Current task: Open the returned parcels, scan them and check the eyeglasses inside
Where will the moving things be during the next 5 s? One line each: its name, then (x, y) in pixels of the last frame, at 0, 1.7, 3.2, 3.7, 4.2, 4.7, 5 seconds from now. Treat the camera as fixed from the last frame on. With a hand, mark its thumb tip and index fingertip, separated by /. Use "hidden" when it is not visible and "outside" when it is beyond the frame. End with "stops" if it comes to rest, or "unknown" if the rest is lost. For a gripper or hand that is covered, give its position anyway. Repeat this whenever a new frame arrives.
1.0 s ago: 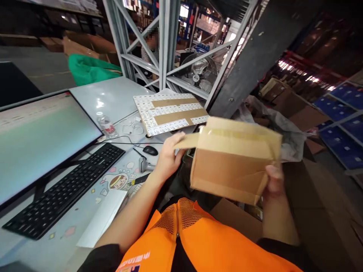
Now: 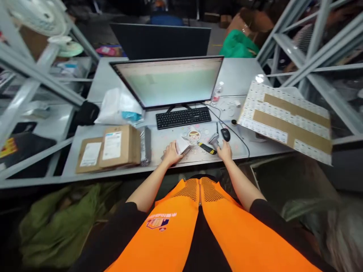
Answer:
white eyeglasses box: (182, 148) (51, 168) (75, 160) stops
cardboard parcel with white label: (90, 154) (90, 154) hidden (177, 151) (179, 150) (185, 146) (185, 146)
gray barcode scanner: (215, 141) hidden (205, 139) (207, 138) (209, 136) (187, 131) (180, 135)
left hand: (184, 155)/(177, 142) (55, 153)/(24, 164) unknown

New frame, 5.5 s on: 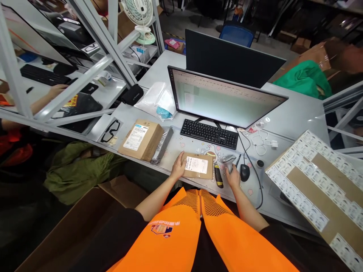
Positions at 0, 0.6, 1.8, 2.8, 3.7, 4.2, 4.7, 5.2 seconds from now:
cardboard parcel with white label: (197, 165) (198, 165) (193, 167) (188, 171) (190, 170) (195, 178) (197, 180) (192, 162)
yellow and black utility knife: (218, 175) (218, 175) (218, 170) (211, 185) (209, 194) (219, 183) (222, 188) (217, 172)
left hand: (185, 160)/(183, 152) (185, 159)/(183, 152) (187, 166)/(187, 159) (182, 158)/(180, 157) (181, 156)/(179, 157) (189, 197)/(186, 200) (194, 166)/(194, 156) (185, 158)/(181, 152)
right hand: (226, 167)/(233, 164) (224, 149)/(225, 144) (217, 175)/(219, 168) (208, 179)/(208, 181) (207, 191)/(207, 193) (219, 178)/(220, 177) (221, 179)/(226, 171) (215, 174)/(220, 163)

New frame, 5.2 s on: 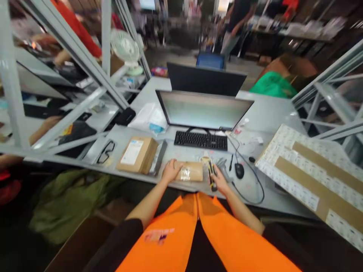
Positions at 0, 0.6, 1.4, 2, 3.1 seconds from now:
yellow and black utility knife: (212, 175) (212, 182) (210, 189) (178, 176) (211, 175)
left hand: (181, 167)/(177, 163) (182, 168)/(177, 164) (175, 164)/(177, 164) (165, 165)/(174, 164) (184, 168)/(183, 169)
right hand: (210, 176)/(214, 166) (209, 178)/(211, 169) (209, 189)/(207, 179) (178, 178)/(173, 175) (207, 175)/(206, 171)

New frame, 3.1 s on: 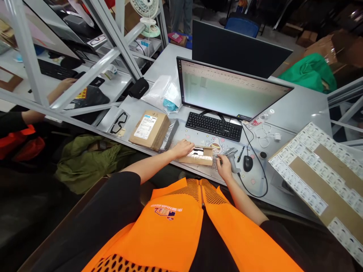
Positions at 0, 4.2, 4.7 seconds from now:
cardboard parcel with white label: (197, 156) (325, 260) hidden
left hand: (195, 149)/(193, 150) (202, 153)/(202, 143) unknown
right hand: (216, 160)/(215, 155) outside unknown

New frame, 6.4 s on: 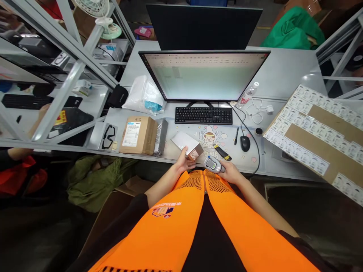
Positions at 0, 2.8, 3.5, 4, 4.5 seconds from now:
white eyeglasses box: (188, 145) (107, 127) stops
cardboard parcel with blue-and-white label: (138, 135) hidden hidden (191, 145) (192, 147)
gray barcode scanner: (214, 164) hidden (229, 141) stops
right hand: (217, 173)/(216, 168) (209, 130)/(213, 123) (234, 149)/(237, 142) (228, 150)/(230, 141) (227, 145)/(228, 146)

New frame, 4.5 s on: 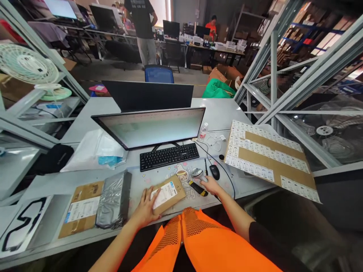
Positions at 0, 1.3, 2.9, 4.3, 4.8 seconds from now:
cardboard parcel with blue-and-white label: (166, 194) (167, 194) (165, 194) (161, 196) (160, 190)
gray barcode scanner: (199, 175) (190, 171) (195, 175) stops
yellow and black utility knife: (198, 188) (198, 188) hidden (189, 194) (190, 197)
left hand: (157, 214)/(158, 188) (161, 219)/(160, 189) (161, 211)/(159, 188) (159, 216)/(158, 196) (151, 195)/(147, 185)
right hand: (200, 180)/(201, 182) (191, 177)/(194, 171) (185, 183)/(183, 178) (180, 178)/(180, 183) (184, 186)/(182, 188)

